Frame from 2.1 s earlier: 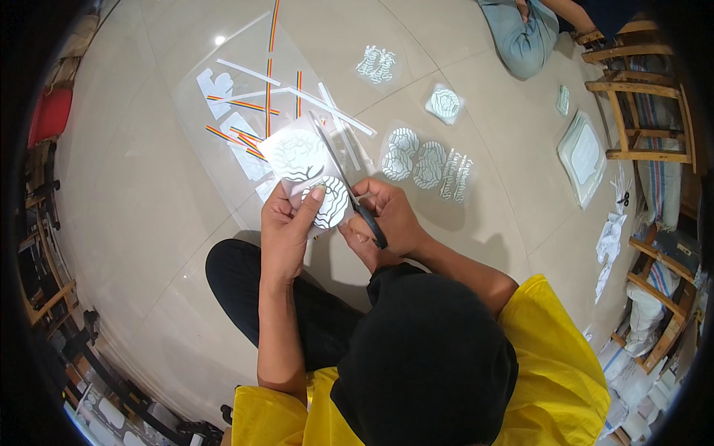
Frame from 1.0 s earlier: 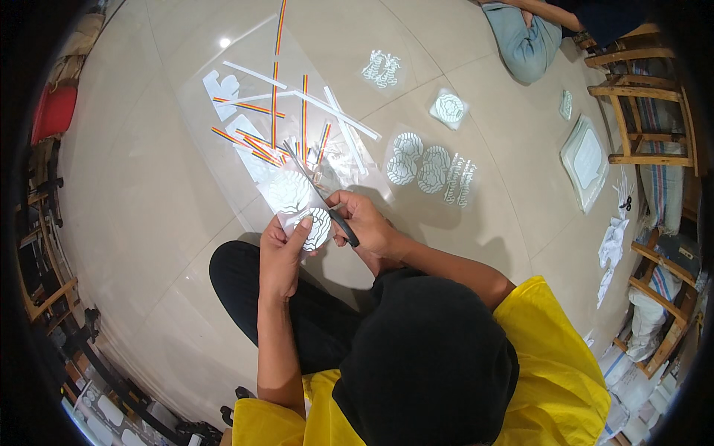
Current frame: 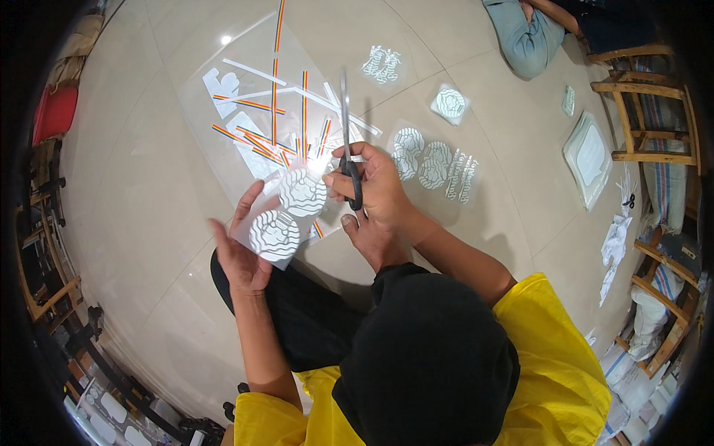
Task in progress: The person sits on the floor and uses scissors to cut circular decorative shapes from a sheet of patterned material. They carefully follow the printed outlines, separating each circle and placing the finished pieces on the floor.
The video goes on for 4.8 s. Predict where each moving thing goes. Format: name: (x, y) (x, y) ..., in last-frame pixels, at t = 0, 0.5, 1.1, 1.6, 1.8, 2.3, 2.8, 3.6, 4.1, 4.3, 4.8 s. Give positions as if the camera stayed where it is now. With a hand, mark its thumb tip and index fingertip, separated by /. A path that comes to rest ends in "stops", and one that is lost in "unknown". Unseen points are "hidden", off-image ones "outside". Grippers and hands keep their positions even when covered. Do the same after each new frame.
black-handled scissors: (347, 151) (353, 142) (358, 178) (352, 196) (352, 196) (353, 196) (353, 196) (348, 189) (346, 187) (344, 188) (356, 167)
clear sheet with two white patterned circles: (288, 213) (275, 169) (260, 160) (265, 162) (266, 160) (265, 159) (266, 159) (272, 170) (277, 177) stops
left hand: (215, 217)/(260, 184) (286, 176)/(300, 170) (285, 155)/(286, 147) (291, 155)/(289, 149) (291, 154)/(292, 150) (291, 155)/(293, 149) (292, 155)/(295, 150) (296, 166)/(304, 163) (301, 175)/(306, 170) (300, 177)/(305, 172) (298, 188)/(302, 190)
right hand: (329, 177)/(335, 155) (326, 171)/(338, 147) (345, 208)/(349, 183) (343, 225)/(344, 204) (342, 222)/(343, 202) (345, 224)/(345, 201) (347, 222)/(347, 204) (341, 217)/(343, 200) (336, 213)/(342, 199) (334, 214)/(341, 200) (339, 193)/(344, 175)

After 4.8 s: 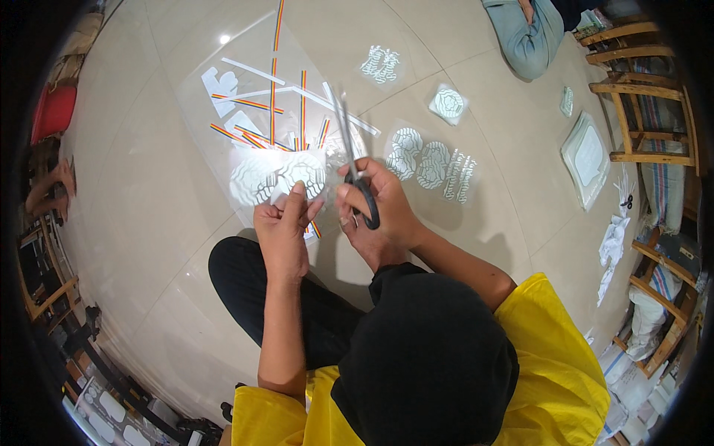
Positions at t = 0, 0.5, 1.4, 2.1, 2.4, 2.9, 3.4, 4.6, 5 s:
black-handled scissors: (354, 167) (344, 169) (350, 205) stops
clear sheet with two white patterned circles: (278, 177) (293, 160) (272, 143) (271, 142) (274, 143) (273, 142) (277, 147) (287, 160) (289, 161)
left hand: (296, 187)/(300, 190) (297, 174)/(294, 158) (282, 157)/(273, 137) (281, 156)/(273, 135) (284, 155)/(277, 135) (281, 158)/(271, 134) (286, 164)/(274, 136) (283, 156)/(285, 139) (285, 156)/(288, 142)
right hand: (337, 193)/(342, 175) (328, 199)/(338, 172) (350, 238)/(348, 217) stops

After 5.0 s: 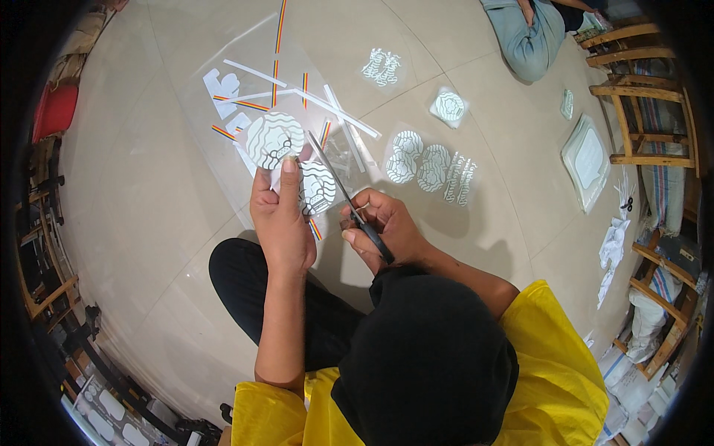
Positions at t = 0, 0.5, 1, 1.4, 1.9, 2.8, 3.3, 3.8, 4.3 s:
black-handled scissors: (351, 204) (352, 205) (352, 206) (352, 205) (351, 202) (347, 200) (346, 200) (342, 198) (337, 196)
clear sheet with two white patterned circles: (290, 163) (289, 163) (291, 163) (296, 168) (299, 172) (302, 182) (306, 188) (309, 195) (304, 198)
left hand: (287, 159)/(290, 144) (284, 161)/(286, 146) (286, 159)/(288, 144) (291, 162)/(292, 146) (294, 168)/(295, 151) (296, 179)/(298, 162) (301, 185)/(301, 168) (307, 192)/(307, 178) (305, 195)/(309, 183)
right hand: (348, 238)/(347, 217) (347, 238)/(348, 218) (347, 237)/(348, 220) (346, 235)/(347, 216) (345, 230)/(347, 214) (343, 226)/(343, 212) (342, 226)/(342, 208) (340, 225)/(340, 209) (338, 220)/(335, 207)

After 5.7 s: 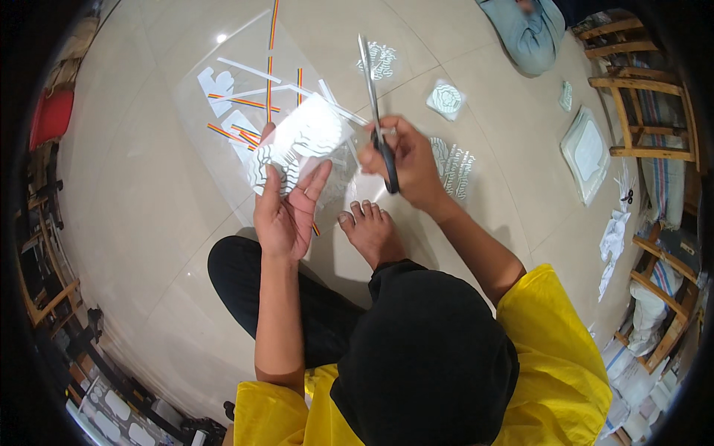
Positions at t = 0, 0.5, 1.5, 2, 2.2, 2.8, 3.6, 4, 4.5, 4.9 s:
black-handled scissors: (378, 128) (355, 201) (354, 200) (354, 199) (354, 199) (354, 198) (351, 194) (352, 193) (350, 191) (369, 189)
clear sheet with two white patterned circles: (296, 148) (303, 128) (302, 133) (305, 133) (307, 135) (315, 141) (323, 153) (332, 160) (334, 166) (308, 164)
left hand: (268, 165)/(275, 132) (268, 142)/(271, 104) (268, 146)/(270, 107) (271, 146)/(271, 105) (274, 147)/(275, 107) (279, 152)/(282, 110) (290, 164)/(292, 124) (303, 173)/(305, 133) (307, 177)/(308, 141) (295, 170)/(300, 149)
right hand: (360, 165)/(366, 139) (353, 236)/(355, 211) (354, 233)/(353, 212) (356, 232)/(357, 212) (352, 231)/(355, 211) (351, 229)/(356, 210) (346, 225)/(351, 209) (343, 217)/(354, 199) (346, 220)/(356, 201) (354, 210)/(372, 184)

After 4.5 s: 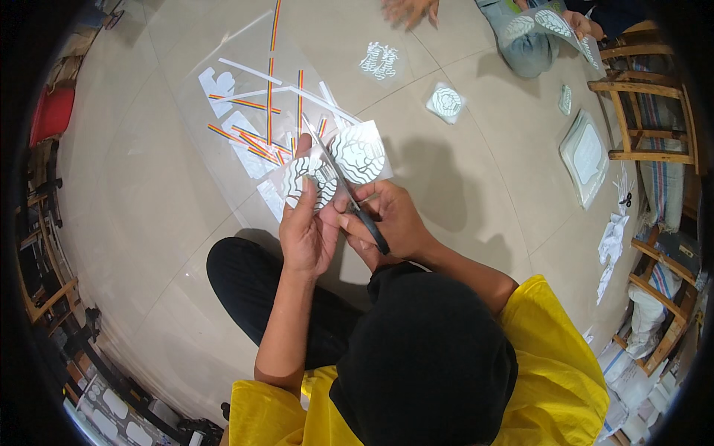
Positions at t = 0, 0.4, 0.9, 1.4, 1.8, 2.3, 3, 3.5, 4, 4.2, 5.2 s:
black-handled scissors: (349, 194) (368, 192) (390, 149) (388, 149) (383, 150) (380, 148) (384, 140) (388, 139) (391, 140) (393, 140) (496, 130)
clear sheet with two white patterned circles: (334, 168) (308, 167) (350, 180) (352, 179) (357, 183) (358, 181) (359, 181) (358, 178) (356, 175) (356, 175) (449, 102)
left hand: (307, 179)/(307, 144) (295, 173)/(299, 152) (348, 180)/(349, 159) (327, 172)/(343, 163) (336, 173)/(351, 169) (350, 178)/(356, 172) (346, 175)/(351, 169) (348, 176)/(353, 171) (347, 175)/(352, 171) (347, 175)/(351, 171) (326, 178)/(327, 168)
right hand: (345, 223)/(354, 204) (352, 213)/(371, 186) (369, 173)/(388, 152) (370, 173)/(384, 150) (364, 174)/(378, 149) (362, 172)/(377, 146) (364, 164)/(379, 143) (366, 161)/(382, 143) (371, 161)/(386, 143) (374, 161)/(389, 143) (478, 135)/(495, 135)

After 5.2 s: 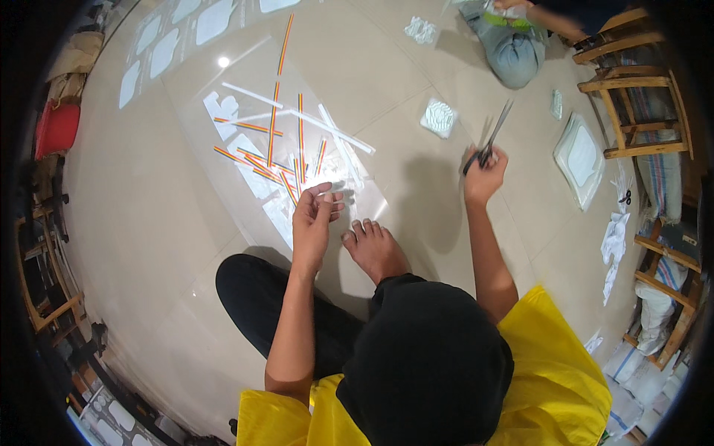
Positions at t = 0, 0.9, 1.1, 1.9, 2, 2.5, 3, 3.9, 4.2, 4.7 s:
black-handled scissors: (490, 143) (470, 181) (443, 177) (430, 190) (432, 187) (426, 175) (322, 165) (336, 171) (330, 216) (330, 219)
clear sheet with two white patterned circles: hidden (271, 284) (271, 284) (322, 127) (323, 123) (289, 136) (299, 211) (270, 185) (238, 192) (238, 191)
left hand: (329, 196)/(331, 187) outside (272, 365)/(280, 345) (327, 144)/(298, 140) (326, 141)/(302, 139) (301, 146)/(288, 136) (298, 212)/(297, 190) (266, 189)/(262, 167) (234, 194)/(228, 172) (230, 196)/(228, 172)
right hand: (473, 149)/(489, 148) (465, 199)/(482, 191) (440, 211)/(455, 199) (354, 234)/(364, 221) (353, 230)/(364, 219) (353, 231)/(364, 215) (320, 197)/(318, 158) (324, 200)/(329, 177) (333, 241)/(330, 218) (332, 244)/(330, 221)

